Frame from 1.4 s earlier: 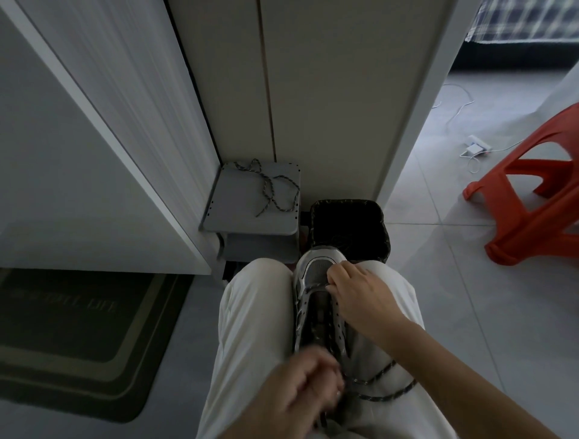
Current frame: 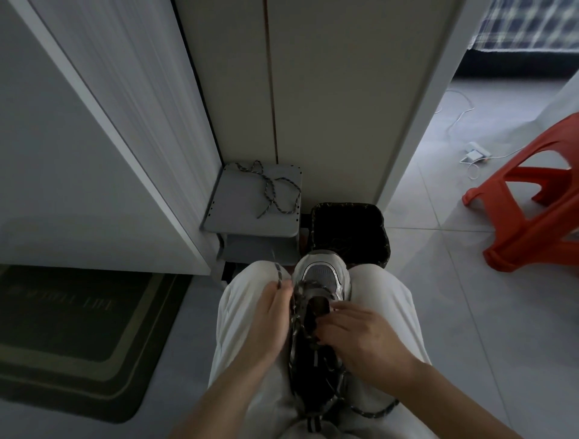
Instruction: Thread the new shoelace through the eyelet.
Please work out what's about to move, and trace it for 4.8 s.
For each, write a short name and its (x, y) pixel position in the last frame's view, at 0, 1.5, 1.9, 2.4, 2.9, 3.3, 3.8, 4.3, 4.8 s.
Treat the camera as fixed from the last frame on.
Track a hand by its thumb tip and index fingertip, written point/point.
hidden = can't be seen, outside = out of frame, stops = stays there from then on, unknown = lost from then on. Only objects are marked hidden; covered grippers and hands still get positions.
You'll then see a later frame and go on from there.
dark speckled shoelace: (348, 403) (359, 366) (329, 390) (348, 402) (359, 384) (321, 363) (285, 330) (347, 381) (351, 383)
gray and black sneaker: (317, 330) (313, 334) (313, 332) (316, 333) (317, 337) (318, 345) stops
left hand: (290, 282)/(300, 300) (307, 303)/(297, 310) (295, 321)/(284, 335) (297, 309)/(285, 332) (292, 286)/(274, 315) (285, 241)/(288, 264) (240, 236)/(253, 265) (328, 298)/(339, 292) (261, 235)/(294, 245)
right hand: (328, 332)/(318, 338) (309, 284)/(317, 284) (308, 318)/(311, 307) (320, 331)/(333, 285) (324, 352)/(345, 336) (342, 380)/(358, 350) (315, 389)/(350, 388) (353, 312)/(352, 349) (365, 298)/(373, 296)

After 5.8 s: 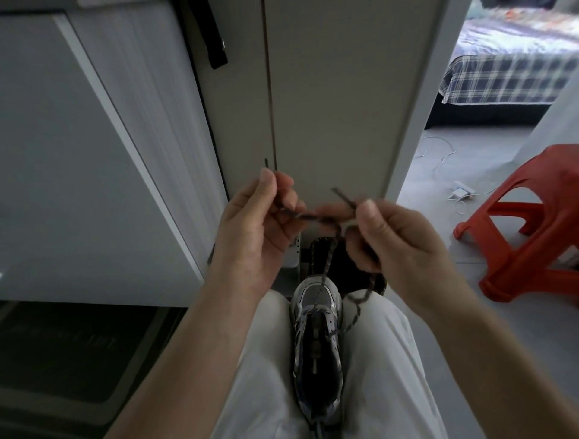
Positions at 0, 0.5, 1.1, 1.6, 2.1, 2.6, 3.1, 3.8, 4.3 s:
dark speckled shoelace: (333, 249) (350, 279) (340, 312) (292, 255) (299, 242) (308, 253) (310, 259) (306, 268) (313, 294)
left hand: (274, 173)/(294, 185) (329, 208)/(346, 222) (332, 222)/(342, 244) (247, 143)/(248, 146) (254, 109)/(253, 108) (281, 140)/(280, 140) (279, 153)/(277, 152) (302, 164)/(317, 175) (326, 195)/(336, 198)
right hand: (353, 200)/(323, 219) (373, 166)/(349, 152) (336, 213)/(335, 218) (309, 325)/(302, 331) (322, 330)/(314, 333) (329, 302)/(316, 292) (317, 306)/(305, 299) (301, 323)/(309, 328) (313, 354)/(321, 360)

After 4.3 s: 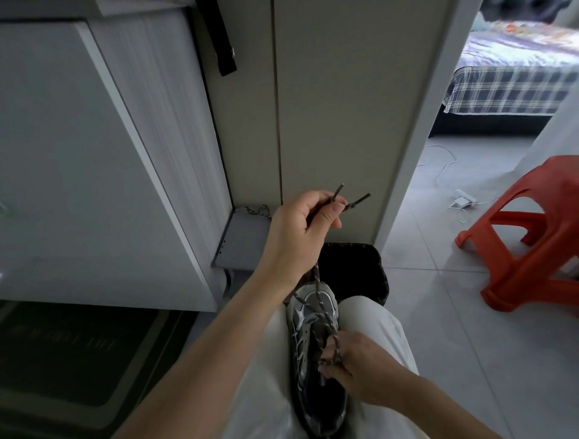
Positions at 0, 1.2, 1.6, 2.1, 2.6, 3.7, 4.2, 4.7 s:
dark speckled shoelace: (319, 299) (362, 336) (326, 363) (322, 347) (336, 300) (330, 318) stops
gray and black sneaker: (316, 358) (316, 358) (320, 355) (318, 354) (322, 363) (327, 354) (327, 355) (323, 353)
left hand: (335, 201)/(344, 204) (399, 323)/(394, 340) (317, 327)/(304, 328) (316, 339)/(311, 343) (357, 335)/(355, 334) (332, 330)/(333, 323) (330, 330)/(333, 319) (315, 328)/(317, 332)
right hand: (318, 359)/(325, 366) (310, 213)/(311, 227) (324, 331)/(345, 343) (323, 374)/(327, 372) (371, 270)/(359, 282) (345, 325)/(347, 333) (344, 317)/(347, 324) (338, 327)/(335, 323)

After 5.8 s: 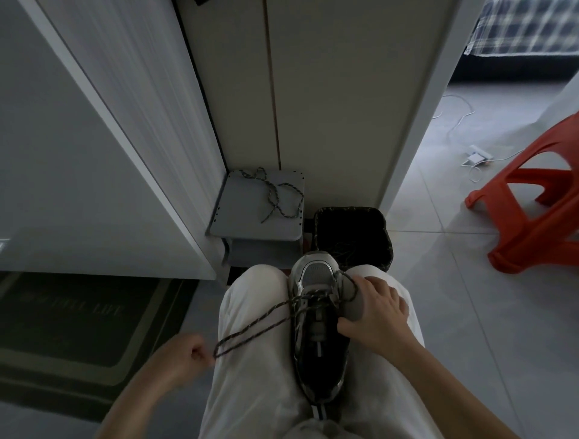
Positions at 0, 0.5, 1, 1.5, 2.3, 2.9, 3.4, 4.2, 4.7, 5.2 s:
dark speckled shoelace: (280, 312) (306, 303) (279, 317) (293, 301) (291, 272) (274, 288) (289, 285) (290, 279) (288, 277) (296, 285)
left hand: (211, 360)/(209, 364) (324, 300)/(315, 289) (233, 347)/(223, 352) (280, 312)/(275, 296) (247, 267)/(251, 270) (285, 293)/(283, 294) (292, 279)/(290, 286) (305, 289)/(299, 291) (300, 283)/(290, 294) (312, 308)/(303, 308)
right hand: (336, 316)/(352, 270) (325, 312)/(345, 303) (333, 320)/(353, 275) (324, 314)/(331, 300) (311, 223)/(312, 229) (292, 269)/(294, 273) (316, 293)/(317, 291) (306, 303)/(303, 303) (307, 303)/(307, 302) (328, 313)/(324, 312)

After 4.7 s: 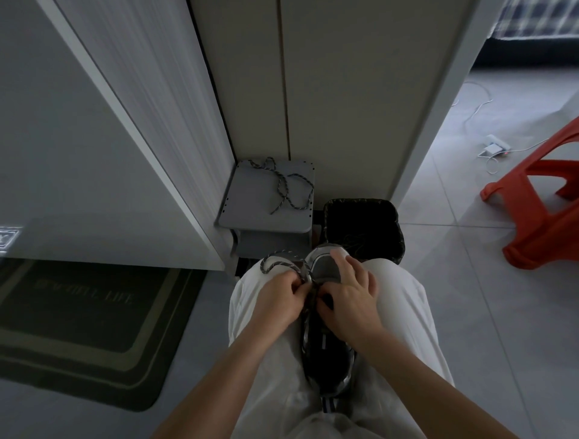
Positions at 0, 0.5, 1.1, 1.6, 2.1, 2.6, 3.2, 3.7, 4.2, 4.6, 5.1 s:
dark speckled shoelace: (299, 270) (306, 279) (312, 285) (311, 288) (349, 306) (342, 298) (349, 294) (338, 294) (338, 285) (338, 277) (341, 287)
gray and black sneaker: (326, 321) (331, 323) (332, 325) (331, 327) (335, 327) (335, 327) (335, 327) (335, 327) (335, 327) (335, 327) (338, 322)
left hand: (310, 277)/(301, 288) (322, 302)/(313, 302) (327, 313)/(311, 308) (313, 297)/(302, 305) (291, 294)/(279, 305) (283, 255)/(265, 291) (308, 242)/(296, 276) (402, 336)/(398, 330) (336, 286)/(340, 297) (337, 289)/(342, 295) (342, 310)/(343, 300)
right hand: (317, 297)/(318, 296) (339, 308)/(336, 307) (336, 298)/(337, 290) (329, 299)/(337, 289) (473, 367)/(478, 371) (455, 303)/(456, 323) (435, 259)/(413, 238) (398, 251)/(381, 244) (350, 294)/(343, 287) (374, 284)/(363, 279) (365, 302)/(359, 299)

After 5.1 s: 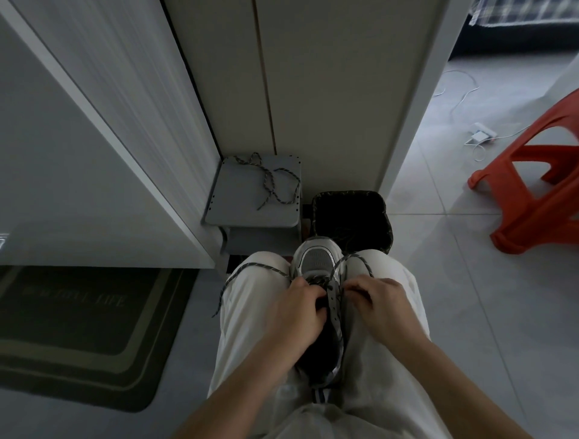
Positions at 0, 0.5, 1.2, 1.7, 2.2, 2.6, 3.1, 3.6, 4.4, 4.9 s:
dark speckled shoelace: (326, 279) (323, 282) (323, 278) (315, 283) (304, 285) (286, 291) (311, 284) (282, 298) (279, 270) (267, 267)
gray and black sneaker: (323, 314) (322, 313) (318, 314) (312, 316) (316, 312) (309, 316) stops
left hand: (327, 302)/(329, 292) (326, 301)/(329, 295) (316, 297)/(315, 301) (299, 304)/(297, 310) (270, 293)/(268, 300) (217, 319)/(208, 326) (307, 292)/(302, 296) (229, 314)/(226, 319) (245, 245)/(253, 251) (253, 304)/(247, 315)
right hand: (350, 293)/(343, 290) (338, 293)/(331, 294) (342, 297)/(342, 292) (301, 333)/(328, 274) (332, 321)/(338, 284) (337, 298)/(347, 279) (337, 288)/(344, 298) (323, 322)/(324, 287) (290, 226)/(293, 236) (302, 206)/(299, 221)

